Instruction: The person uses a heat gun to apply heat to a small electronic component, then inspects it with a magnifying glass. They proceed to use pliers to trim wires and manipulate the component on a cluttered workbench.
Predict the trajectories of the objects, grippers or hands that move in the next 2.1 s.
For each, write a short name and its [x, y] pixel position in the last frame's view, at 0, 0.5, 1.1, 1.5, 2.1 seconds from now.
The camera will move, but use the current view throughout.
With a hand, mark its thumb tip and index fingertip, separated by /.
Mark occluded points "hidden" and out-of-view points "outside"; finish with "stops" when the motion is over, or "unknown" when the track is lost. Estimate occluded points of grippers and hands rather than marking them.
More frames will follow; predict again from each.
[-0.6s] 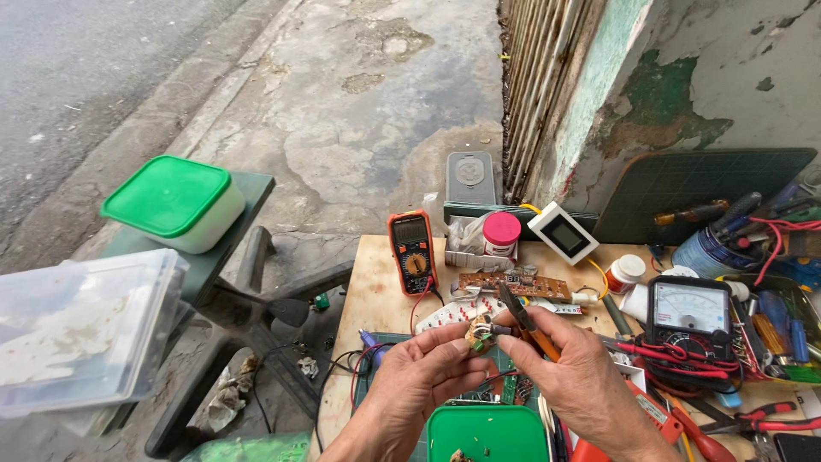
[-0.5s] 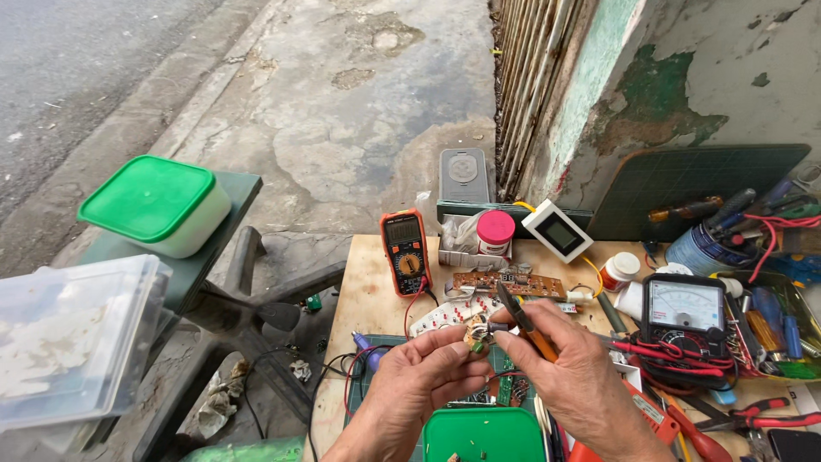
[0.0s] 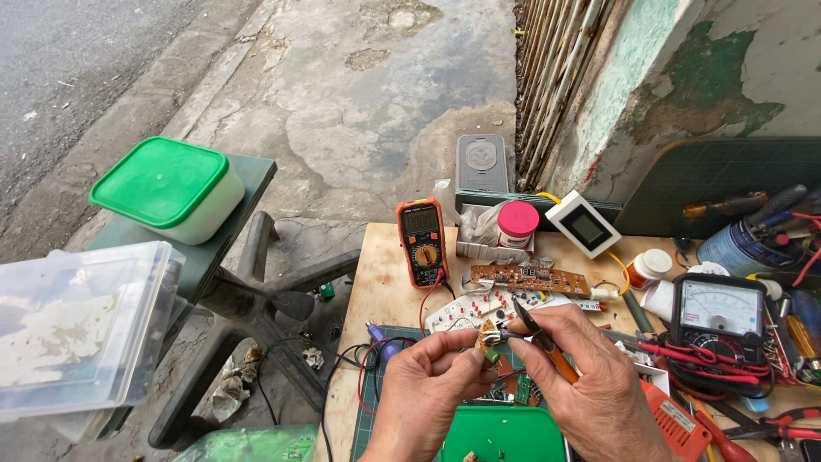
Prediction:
orange-handled pliers: [544, 341] [558, 329] [552, 324] [547, 329] [543, 334]
right hand: [518, 348]/[522, 325] [528, 343]/[517, 324] [520, 345]/[518, 331] [521, 355]/[508, 326] [512, 354]/[509, 340]

